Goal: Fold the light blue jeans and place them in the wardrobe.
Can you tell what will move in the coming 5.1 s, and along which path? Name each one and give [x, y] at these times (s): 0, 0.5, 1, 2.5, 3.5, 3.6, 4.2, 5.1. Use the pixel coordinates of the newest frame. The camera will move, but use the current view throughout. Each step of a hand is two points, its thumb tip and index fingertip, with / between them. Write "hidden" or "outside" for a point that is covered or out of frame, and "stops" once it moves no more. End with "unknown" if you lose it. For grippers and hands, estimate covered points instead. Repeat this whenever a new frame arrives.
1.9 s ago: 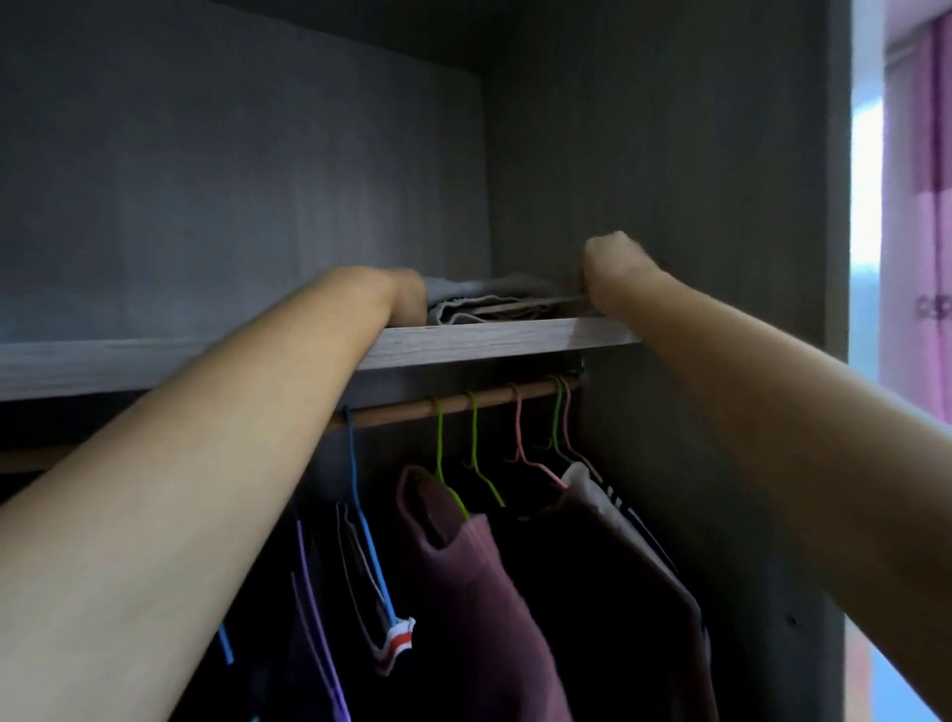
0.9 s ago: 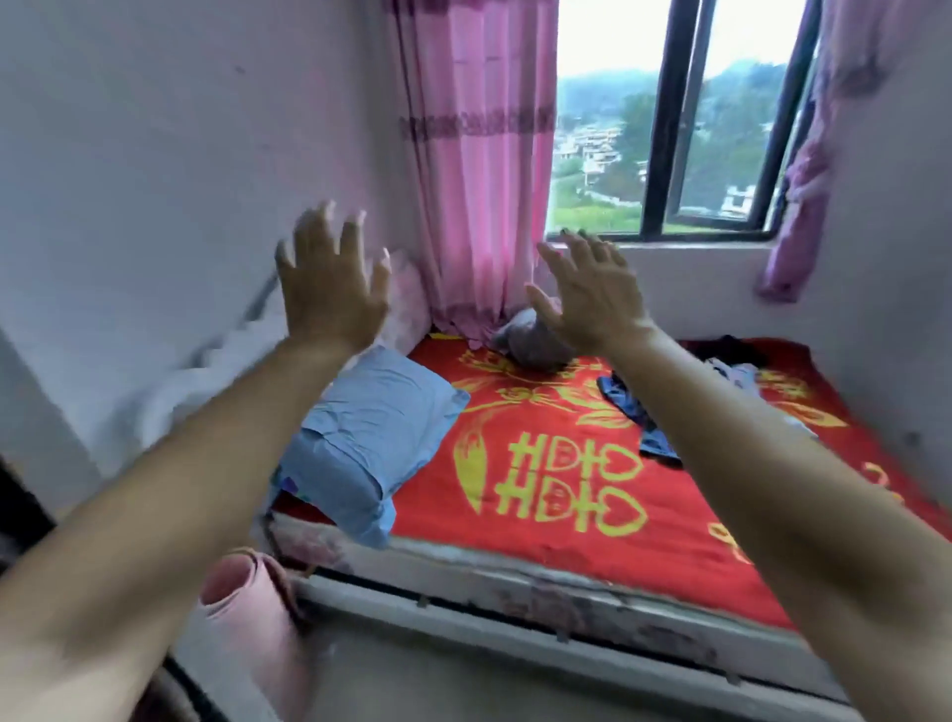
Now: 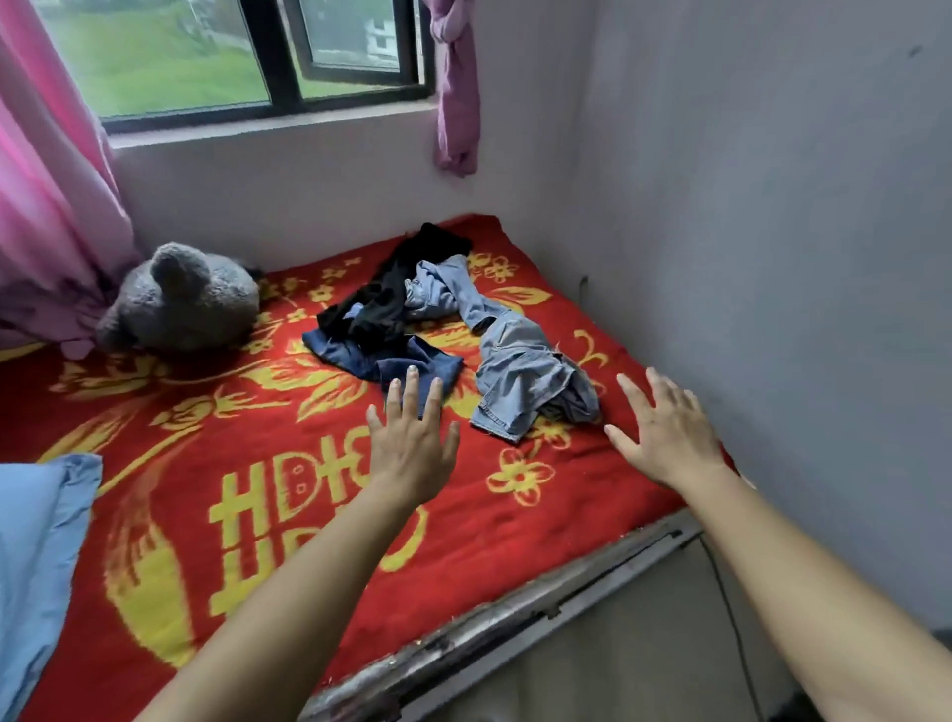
light blue ripped jeans: [527, 375] [527, 375] [527, 375] [467, 407] [461, 416] [459, 417] [450, 417] [412, 368]
left hand: [459, 420]/[435, 374] [534, 405]/[516, 379] [518, 416]/[498, 394] [359, 476]/[343, 469] [508, 462]/[470, 453] [505, 460]/[465, 453] [399, 457]/[382, 423] [323, 386]/[325, 370]
right hand: [607, 426]/[626, 372] [619, 407]/[627, 381] [560, 406]/[558, 386] [501, 423]/[519, 413] [529, 428]/[535, 430] [535, 423]/[541, 418] [497, 402]/[494, 396] [501, 319]/[484, 307]

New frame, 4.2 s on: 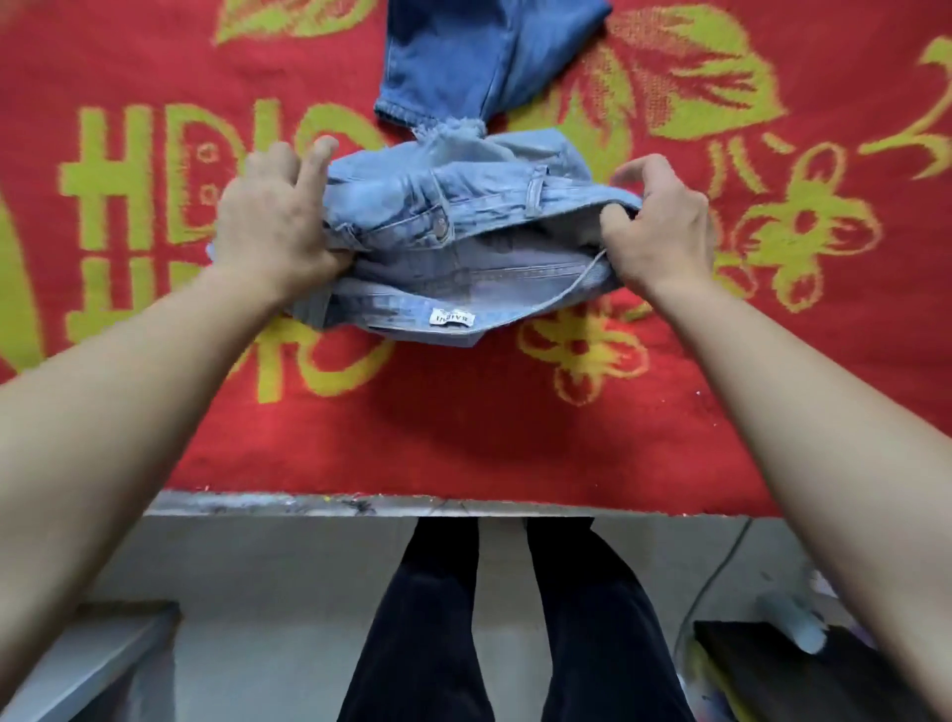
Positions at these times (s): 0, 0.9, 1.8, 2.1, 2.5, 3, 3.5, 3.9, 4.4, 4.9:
light blue ripped jeans: [454, 231] [299, 134] hidden hidden hidden hidden [662, 280] [602, 362] [553, 423] [528, 481]
left hand: [340, 246]/[317, 146] outside unknown
right hand: [616, 208]/[619, 180] outside unknown

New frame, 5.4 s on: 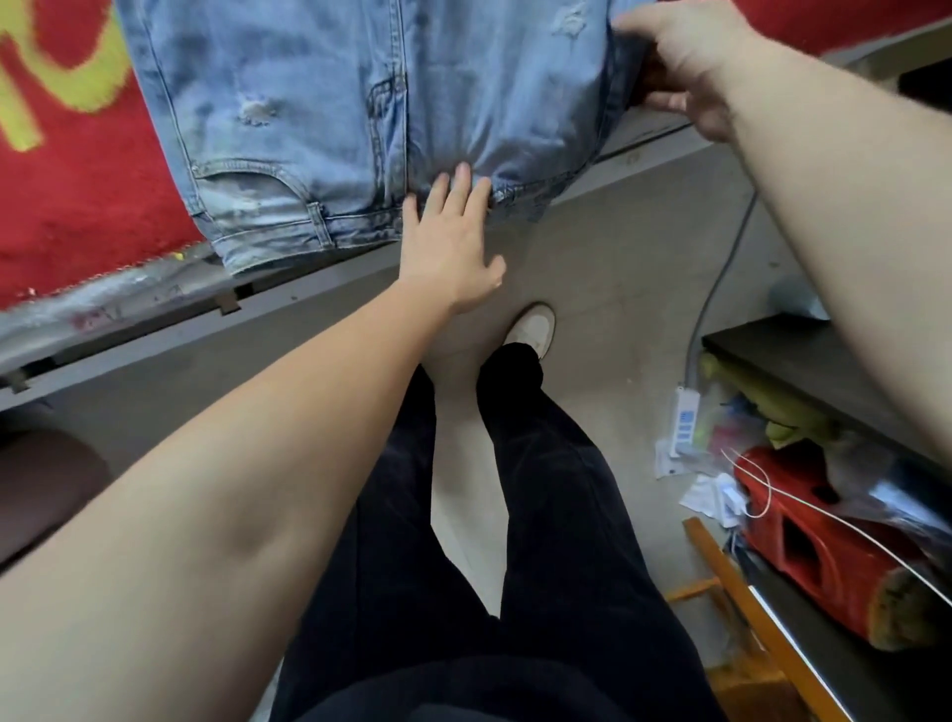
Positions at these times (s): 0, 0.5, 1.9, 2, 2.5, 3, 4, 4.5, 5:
light blue ripped jeans: [390, 104] [373, 72] outside outside outside outside outside outside outside
left hand: [503, 258]/[482, 177] [475, 172]/[476, 154] [178, 188]/[162, 165] [169, 129]/[150, 106] outside outside outside outside outside
right hand: [616, 36]/[620, 41] outside outside outside outside outside outside outside outside

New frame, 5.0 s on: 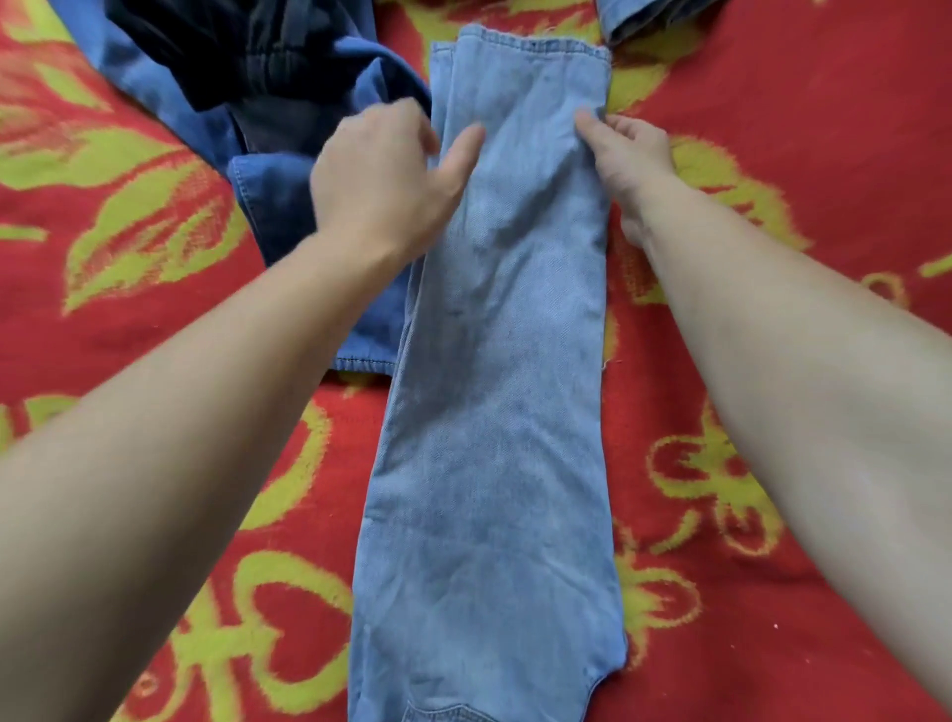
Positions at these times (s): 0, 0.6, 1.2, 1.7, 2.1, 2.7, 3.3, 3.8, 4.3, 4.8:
light blue ripped jeans: [498, 417] [499, 402] [495, 519] [487, 576] [484, 565] [484, 571] [482, 567] [485, 544] [484, 547] outside
left hand: [479, 120]/[422, 164] [448, 112]/[439, 111] [465, 236]/[468, 210] [405, 477]/[395, 476] [386, 501]/[378, 485] [432, 522]/[417, 513] [427, 481]/[406, 508] [440, 310]/[396, 312] [453, 316]/[400, 325] [375, 576]/[361, 558]
right hand: [569, 115]/[568, 139] [560, 120]/[584, 125] [597, 245]/[610, 204] [560, 479]/[571, 510] [531, 498]/[550, 511] [543, 518]/[546, 526] [533, 473]/[567, 502] [568, 306]/[587, 331] [554, 326]/[588, 306] [625, 593]/[617, 567]

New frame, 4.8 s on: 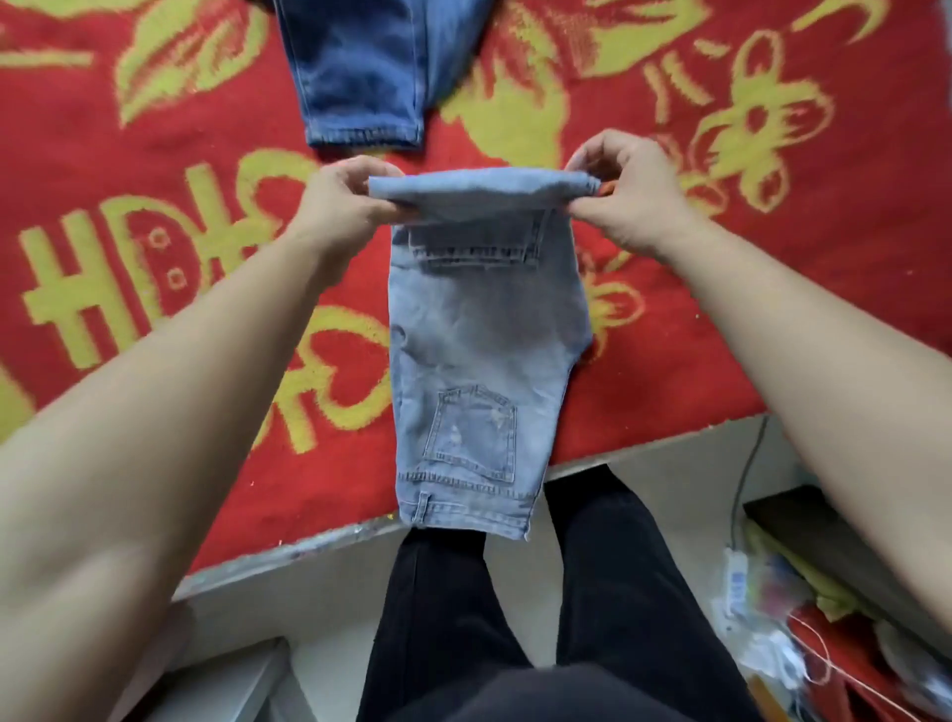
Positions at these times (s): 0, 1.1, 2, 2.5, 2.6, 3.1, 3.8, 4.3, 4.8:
light blue ripped jeans: [480, 335] [477, 392] [476, 381] [477, 376] [477, 377] [476, 381] [476, 406] [471, 349] [476, 359]
left hand: [410, 225]/[401, 190] [426, 477]/[420, 487] [414, 319]/[381, 322] [453, 345]/[427, 301] [452, 345]/[425, 301] [428, 491]/[413, 488] [415, 458]/[424, 460] [436, 445]/[444, 381] [431, 456]/[451, 384]
right hand: [574, 206]/[566, 176] [557, 427]/[562, 433] [521, 372]/[546, 357] [496, 332]/[520, 283] [493, 333]/[518, 282] [528, 481]/[549, 475] [539, 434]/[547, 456] [534, 412]/[534, 366] [523, 423]/[524, 356]

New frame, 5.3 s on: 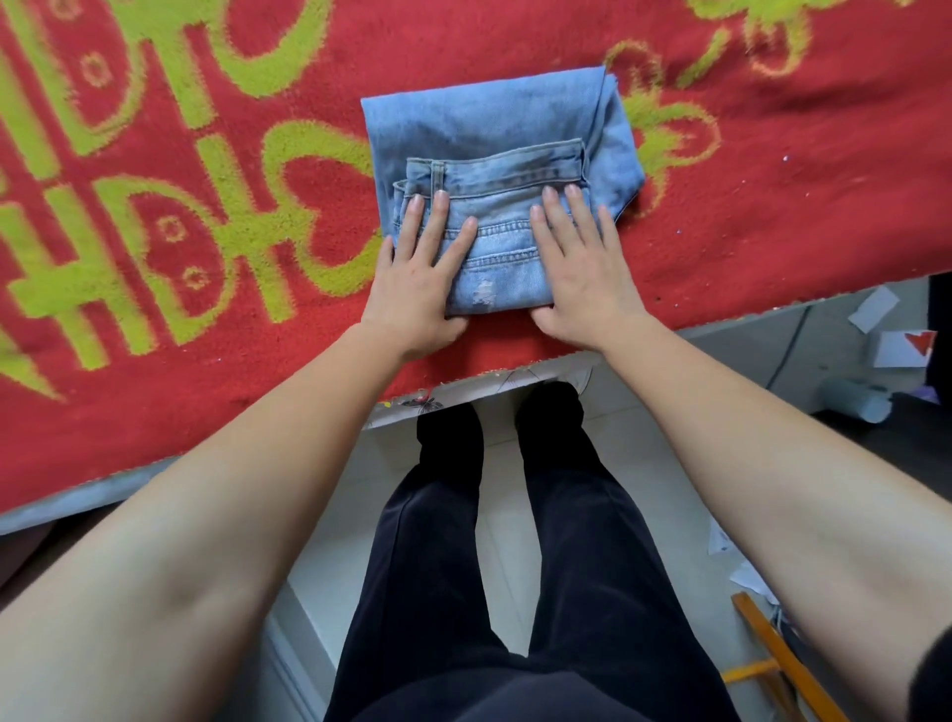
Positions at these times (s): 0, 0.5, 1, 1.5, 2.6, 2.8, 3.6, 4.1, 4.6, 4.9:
light blue ripped jeans: [498, 186] [497, 193] [492, 216] [227, 349] hidden hidden hidden hidden hidden hidden
left hand: [467, 321]/[467, 222] [463, 247]/[378, 184] [460, 260]/[394, 188] [215, 448]/outside unknown
right hand: [532, 309]/[544, 207] [525, 250]/[620, 167] [535, 255]/[589, 166] [419, 366]/[383, 119] unknown

